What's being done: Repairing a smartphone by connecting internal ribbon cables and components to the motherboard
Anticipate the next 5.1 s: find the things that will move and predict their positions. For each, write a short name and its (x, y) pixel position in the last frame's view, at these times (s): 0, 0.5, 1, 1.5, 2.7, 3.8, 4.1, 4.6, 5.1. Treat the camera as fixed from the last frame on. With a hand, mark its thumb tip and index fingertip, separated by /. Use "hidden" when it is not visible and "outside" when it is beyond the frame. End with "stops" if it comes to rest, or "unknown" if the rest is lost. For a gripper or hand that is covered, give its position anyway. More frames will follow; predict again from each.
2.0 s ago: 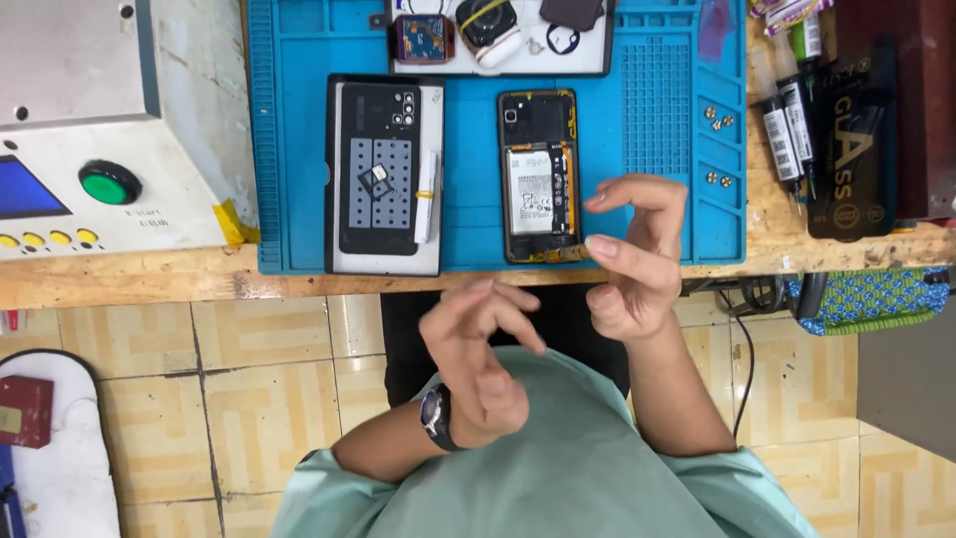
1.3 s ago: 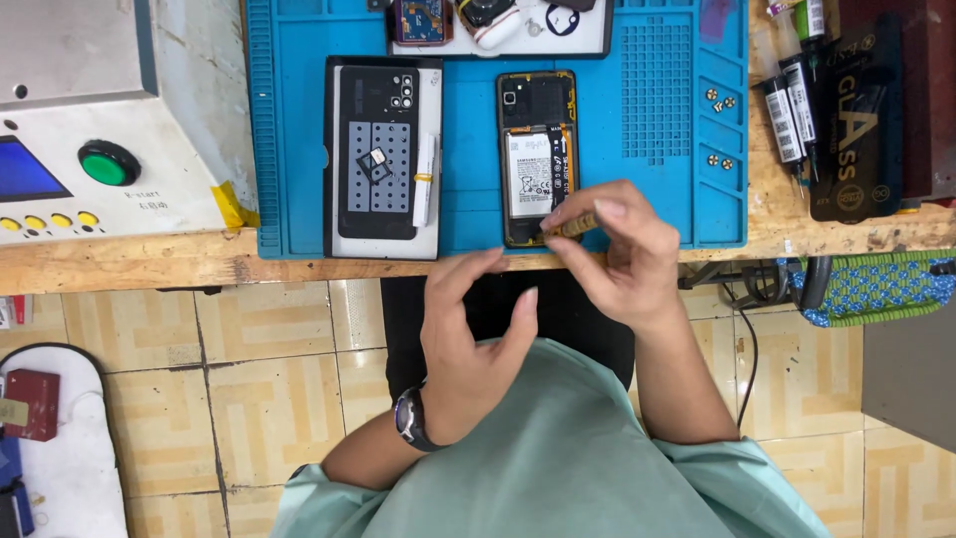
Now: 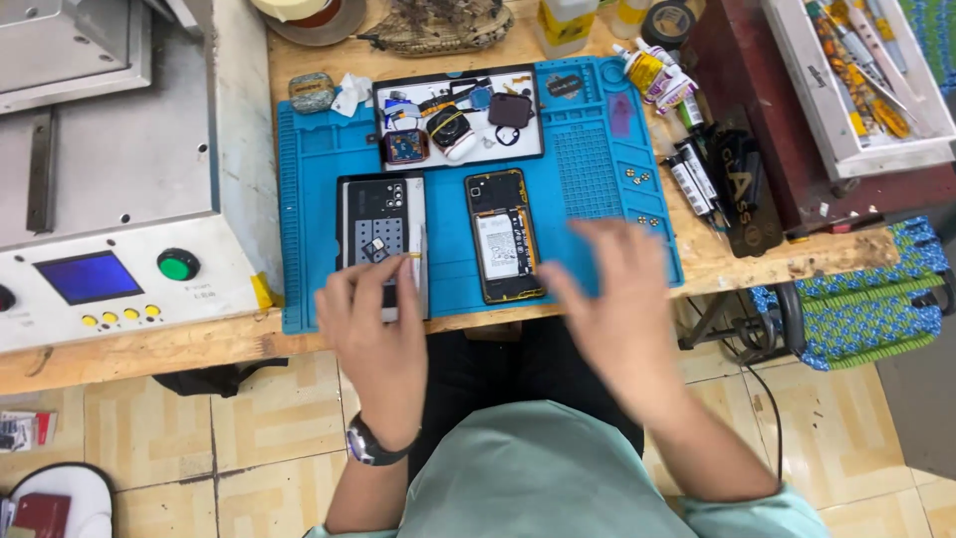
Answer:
smartphone body with exposed battery: (503, 236) (497, 235) (539, 229) (477, 229) (472, 208) (489, 214) (490, 212) (489, 215) (483, 217)
left hand: (405, 266)/(405, 262) (466, 299)/(470, 267) (540, 238)/(525, 181) (506, 197)/(442, 131) (505, 187)/(434, 140) (526, 188)/(463, 148) (531, 192)/(464, 147) (532, 197)/(475, 148) (534, 203)/(478, 154)
right hand: (542, 267)/(567, 229) (487, 290)/(512, 222) (578, 263)/(597, 208) (529, 269)/(514, 256) (523, 270)/(520, 265) (538, 268)/(529, 261) (539, 265)/(530, 262) (538, 266)/(529, 258) (533, 262)/(518, 240)

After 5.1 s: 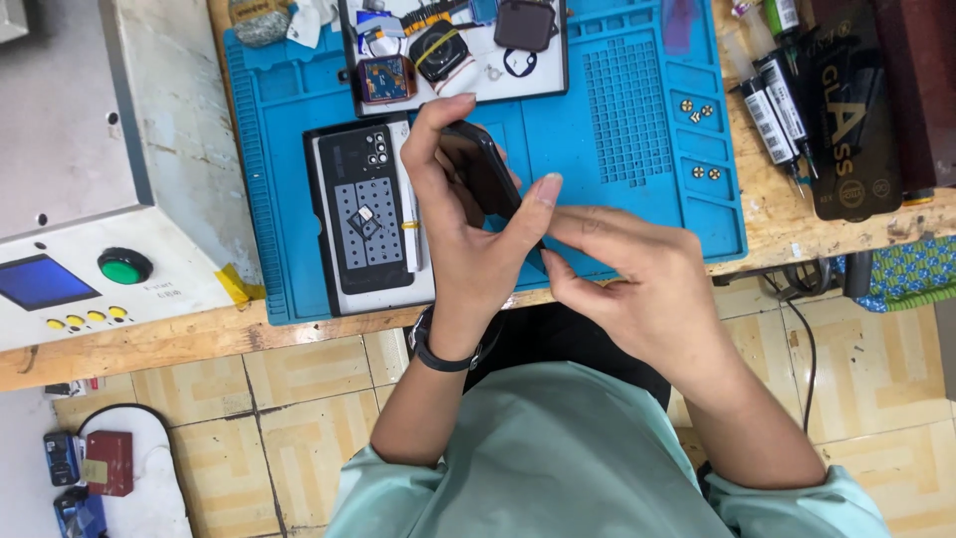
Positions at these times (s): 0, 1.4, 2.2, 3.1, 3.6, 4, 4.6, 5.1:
smartphone body with exposed battery: (484, 187) (493, 205) (523, 226) (556, 256) (564, 264) (558, 254) (593, 211) (561, 226)
left hand: (551, 177)/(468, 110) (492, 214)/(487, 169) (543, 242)/(542, 190) (601, 263)/(582, 229) (602, 270)/(589, 232) (610, 270)/(506, 212) (562, 242)/(578, 166) (514, 232)/(547, 192)
right hand: (551, 250)/(529, 225) (542, 254)/(536, 225) (571, 237)/(572, 231) (617, 286)/(611, 271) (619, 283)/(615, 292) (603, 238)/(625, 280) (663, 232)/(651, 190) (648, 232)/(643, 208)

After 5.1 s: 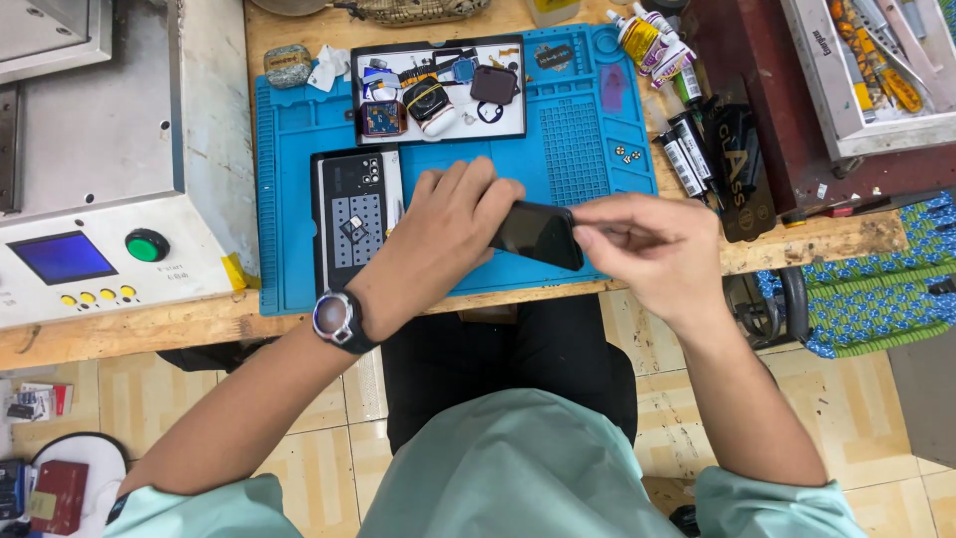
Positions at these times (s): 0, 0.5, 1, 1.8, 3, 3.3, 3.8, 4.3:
smartphone body with exposed battery: (515, 229) (526, 255) (501, 236) (483, 209) (465, 203) (462, 200) (464, 193) (492, 195)
left hand: (481, 240)/(504, 201) (487, 206)/(506, 226) (476, 185)/(487, 204) (480, 172)/(524, 188) (480, 200)/(474, 157) (444, 204)/(480, 167) (450, 205)/(480, 147) (529, 227)/(507, 125)
right hand: (581, 233)/(576, 212) (575, 273)/(574, 265) (550, 255)/(543, 240) (537, 257)/(532, 256) (509, 246)/(507, 238) (510, 250)/(506, 238) (511, 236)/(509, 213) (520, 201)/(516, 150)

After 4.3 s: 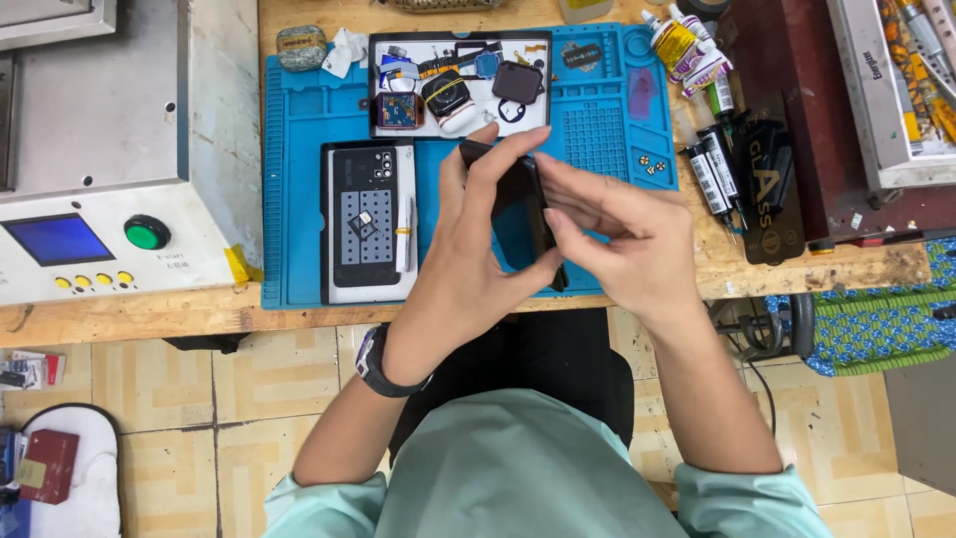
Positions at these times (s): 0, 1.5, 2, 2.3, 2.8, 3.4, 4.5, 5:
smartphone body with exposed battery: (518, 209) (583, 214) (570, 219) (571, 217) (544, 210) (513, 199) (502, 197) (499, 196)
black plastic phone midframe: hidden hidden (597, 194) (602, 183) (562, 185) hidden hidden (517, 188)
left hand: (555, 245)/(543, 139) (578, 251)/(600, 143) (576, 257)/(544, 139) (577, 266)/(536, 166) (494, 225)/(560, 159) (517, 208)/(563, 199) (454, 183)/(493, 133) (459, 187)/(491, 134)
right hand: (547, 216)/(547, 163) (622, 197)/(597, 158) (577, 166)/(545, 150) (588, 156)/(556, 136) (612, 196)/(592, 171) (572, 226)/(569, 233) (540, 219)/(517, 196) (530, 204)/(517, 184)

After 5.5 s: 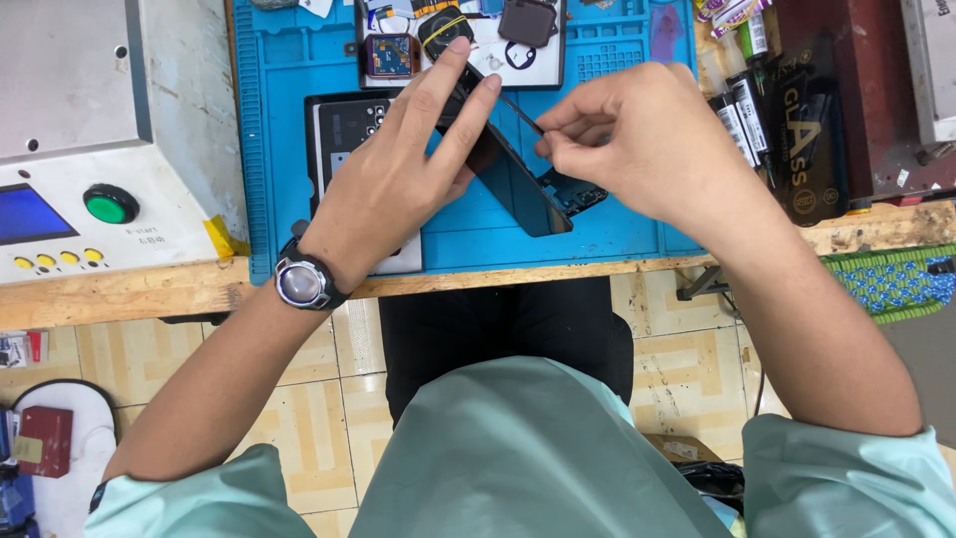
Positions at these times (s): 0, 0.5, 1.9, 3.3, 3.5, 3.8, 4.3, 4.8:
smartphone body with exposed battery: (493, 157) (415, 137) (255, 190) (534, 178) (535, 182) (537, 179) stops
black plastic phone midframe: (526, 138) (529, 130) hidden (342, 193) stops
left hand: (453, 140)/(494, 85) (431, 146)/(383, 36) (135, 252)/(351, 198) (530, 269)/(494, 201) (530, 273)/(496, 206) (529, 274)/(495, 210) (532, 274)/(509, 219) (532, 265)/(507, 216)
right hand: (542, 148)/(538, 137) (556, 120)/(553, 103) (301, 130)/(281, 124) (581, 174)/(566, 156) (584, 169)/(568, 157) (586, 179)/(578, 159) (558, 203)/(575, 177) (544, 203)/(560, 169)

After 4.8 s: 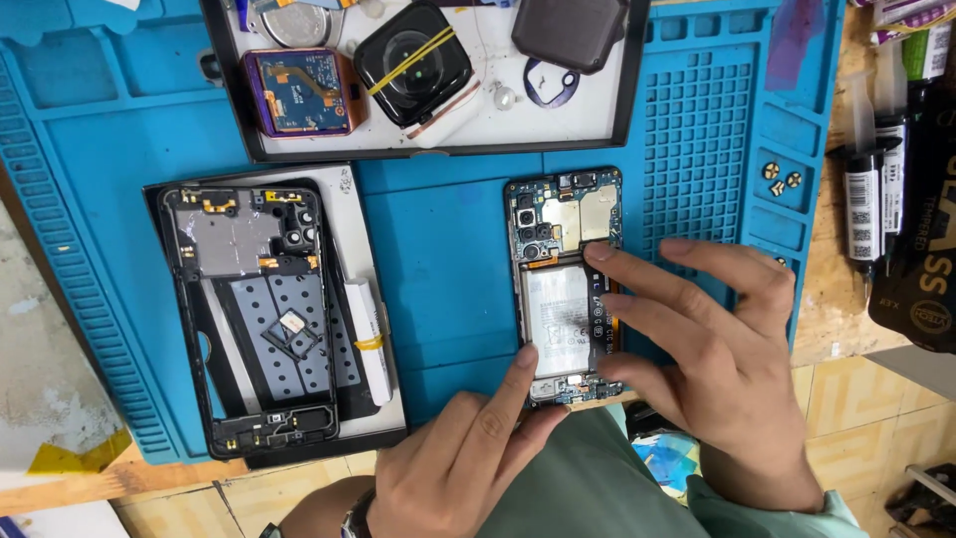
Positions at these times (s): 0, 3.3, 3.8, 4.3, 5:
left hand: (561, 414)/(528, 361) (568, 401)/(528, 361) (588, 419)/(591, 406) (585, 419)/(592, 412) (588, 422)/(587, 405)

